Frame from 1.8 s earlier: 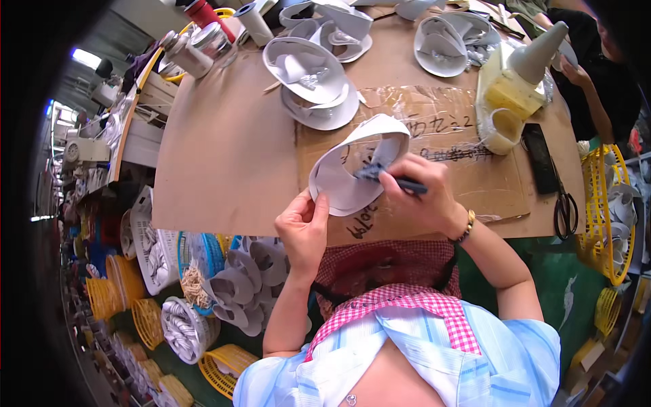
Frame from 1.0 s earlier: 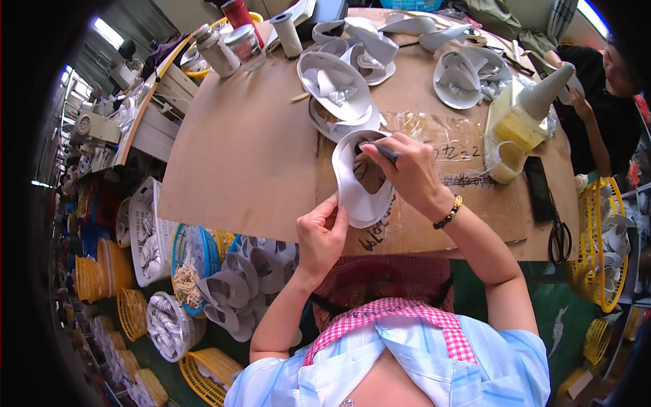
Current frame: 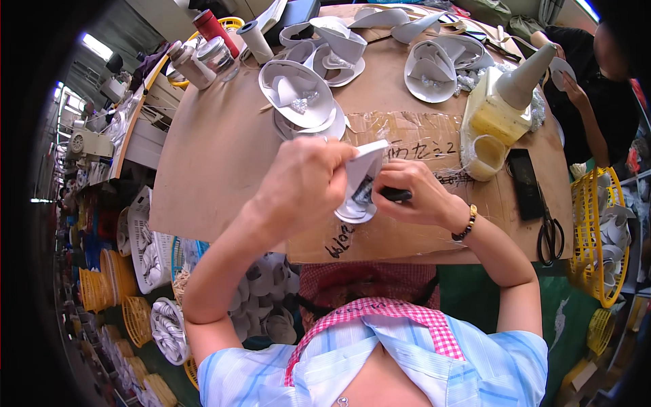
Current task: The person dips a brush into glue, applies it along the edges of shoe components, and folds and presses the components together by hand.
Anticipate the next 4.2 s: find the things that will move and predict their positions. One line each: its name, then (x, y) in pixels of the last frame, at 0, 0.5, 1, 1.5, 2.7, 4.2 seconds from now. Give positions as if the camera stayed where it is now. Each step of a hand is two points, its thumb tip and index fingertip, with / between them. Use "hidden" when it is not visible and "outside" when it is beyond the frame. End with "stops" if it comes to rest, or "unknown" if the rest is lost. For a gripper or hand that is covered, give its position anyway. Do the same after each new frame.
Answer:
dark-handled glue brush: (382, 193) (384, 189) (392, 210) (506, 180) (425, 159) (392, 206)
white shoe upper: (360, 181) (345, 200) (347, 197) (339, 176) (341, 189) (359, 198)
left hand: (339, 167)/(352, 157) (316, 201)/(330, 186) (319, 192)/(334, 178) (315, 228)/(334, 203) (329, 246)/(341, 230) (360, 256)/(369, 244)
right hand: (376, 201)/(382, 195) (363, 188)/(368, 178) (389, 215)/(395, 204) (505, 176)/(504, 171) (422, 158)/(418, 151) (382, 205)/(388, 201)

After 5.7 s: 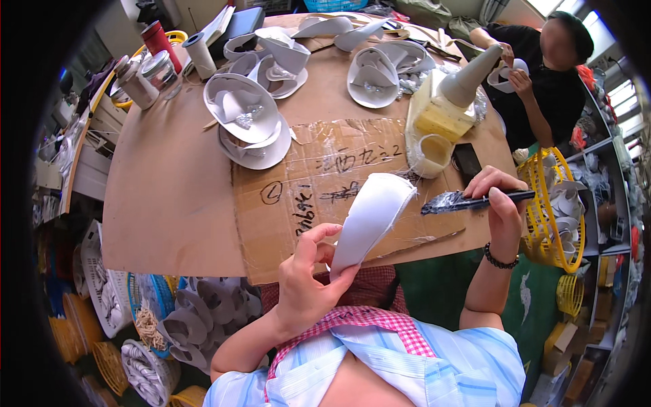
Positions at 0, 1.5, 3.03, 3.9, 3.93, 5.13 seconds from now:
dark-handled glue brush: (476, 201) (405, 192) (357, 145) (455, 149) (448, 153) (306, 232)
white shoe upper: (370, 220) (181, 323) hidden hidden hidden hidden
white shoe upper: (242, 108) (242, 108) (311, 187) (308, 190) (312, 187) (284, 207)
left hand: (355, 269)/(336, 225) (197, 303)/(189, 309) (306, 211)/(291, 184) (280, 193)/(283, 171) (285, 192)/(291, 171) (255, 228)/(267, 224)
right hand: (492, 194)/(475, 195) (453, 185)/(439, 186) (329, 169)/(340, 141) (444, 140)/(450, 144) (444, 145)/(450, 149) (296, 233)/(297, 228)

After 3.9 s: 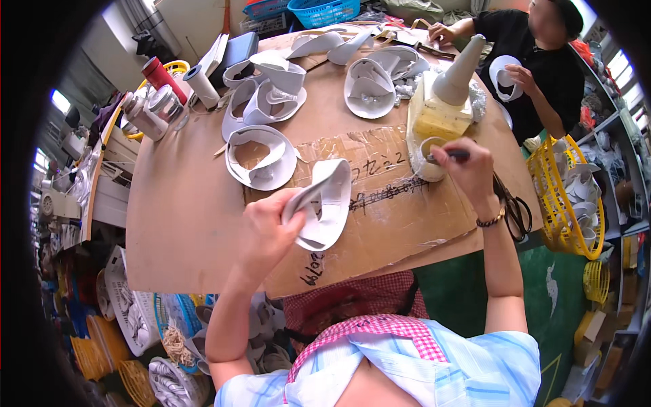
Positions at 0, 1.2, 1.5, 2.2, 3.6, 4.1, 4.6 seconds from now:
dark-handled glue brush: (450, 155) (318, 246) (303, 178) (378, 197) (325, 241) (394, 173) (442, 190)
white shoe upper: (321, 203) (298, 223) (291, 212) (313, 186) (288, 222) (279, 202) (316, 215)
left hand: (295, 211)/(299, 191) (273, 246)/(284, 241) (274, 230)/(283, 232) (285, 161)/(287, 161) (258, 249)/(262, 241) (241, 229)/(243, 216) (317, 273)/(323, 252)
right hand: (444, 148)/(451, 150) (309, 247)/(310, 243) (289, 186)/(303, 179) (381, 194)/(380, 191) (322, 247)/(320, 244) (385, 173)/(386, 171) (435, 193)/(433, 188)

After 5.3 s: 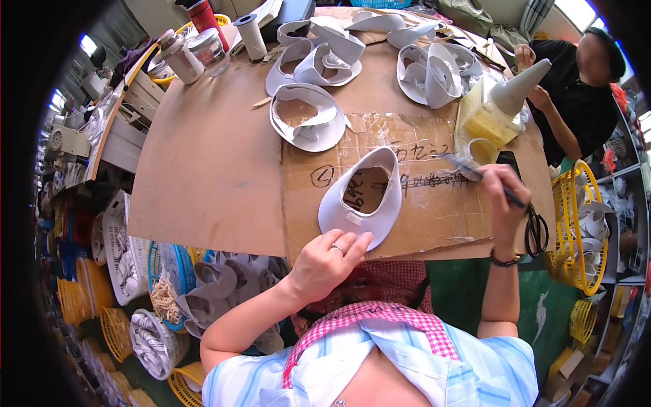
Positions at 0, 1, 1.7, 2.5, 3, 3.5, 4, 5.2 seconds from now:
dark-handled glue brush: (483, 179) (504, 188) (429, 226) (513, 186) (466, 174) (373, 170) (327, 197) (369, 221)
white shoe upper: (362, 199) (373, 204) (382, 208) (328, 226) (187, 279) (202, 327) hidden hidden
white shoe upper: (307, 117) (307, 117) (307, 117) (307, 117) (307, 117) (307, 117) (300, 167) (332, 192)
left hand: (356, 255)/(360, 237) (344, 213)/(343, 195) (364, 232)/(362, 212) (304, 262)/(298, 231) (185, 301)/(178, 291) (212, 307)/(211, 304) (279, 212)/(302, 200) (308, 213)/(305, 197)
right hand: (482, 179)/(478, 177) (501, 179)/(502, 182) (423, 227)/(426, 219) (535, 197)/(532, 188) (492, 172)/(481, 164) (357, 181)/(355, 148) (333, 185)/(335, 179) (359, 217)/(362, 214)

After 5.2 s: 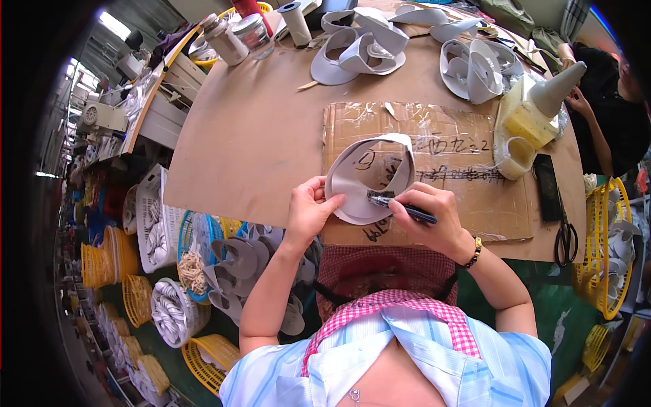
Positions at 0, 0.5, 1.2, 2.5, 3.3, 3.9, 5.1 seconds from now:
dark-handled glue brush: (402, 208) (395, 205) (534, 174) (427, 168) (533, 186) (451, 188) (380, 201)
white shoe upper: (368, 178) (368, 178) (417, 172) (412, 162) (392, 183) (387, 187) (392, 198)
left hand: (344, 196)/(342, 180) (338, 194)/(342, 181) (398, 135)/(412, 119) (388, 133)/(400, 119) (387, 234)/(401, 222) (383, 240)/(394, 232) (395, 256)/(397, 245)
right hand: (393, 203)/(396, 200) (386, 210)/(385, 204) (535, 165)/(534, 166) (419, 167)/(421, 156) (530, 183)/(527, 183) (446, 194)/(449, 180) (374, 209)/(383, 199)

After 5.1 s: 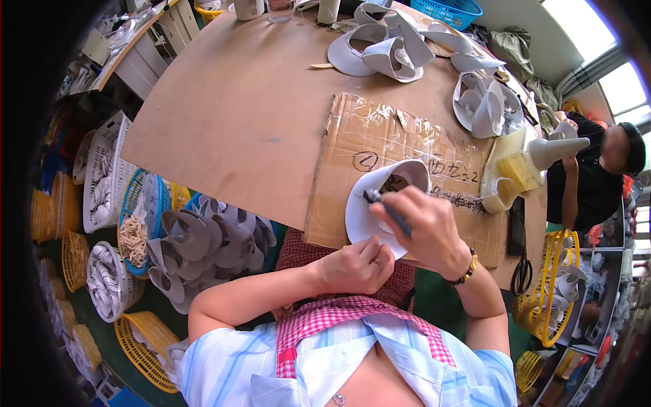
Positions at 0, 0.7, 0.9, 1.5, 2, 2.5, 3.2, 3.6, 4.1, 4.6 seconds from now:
dark-handled glue brush: (389, 210) (480, 220) (480, 221) (481, 238) (495, 247) (476, 237) (456, 225) (451, 232) (409, 210) (490, 264)
white shoe upper: (384, 206) (389, 210) (388, 210) (388, 210) (388, 168) (291, 153) (158, 252) (156, 249) (163, 279) hidden
left hand: (377, 264)/(383, 254) (365, 195)/(363, 191) (346, 188)/(342, 185) (303, 246)/(309, 237) (339, 209)/(340, 198) (232, 164)/(237, 161) (172, 275)/(170, 273) (174, 266)/(174, 268) (368, 203)/(354, 248) (405, 221)/(417, 206)
right hand: (382, 216)/(393, 208) (479, 210)/(479, 213) (479, 213)/(478, 215) (481, 229)/(482, 230) (497, 238)/(495, 239) (483, 228)/(481, 232) (469, 212)/(462, 218) (457, 226)/(449, 213) (374, 227)/(386, 208) (468, 268)/(460, 266)

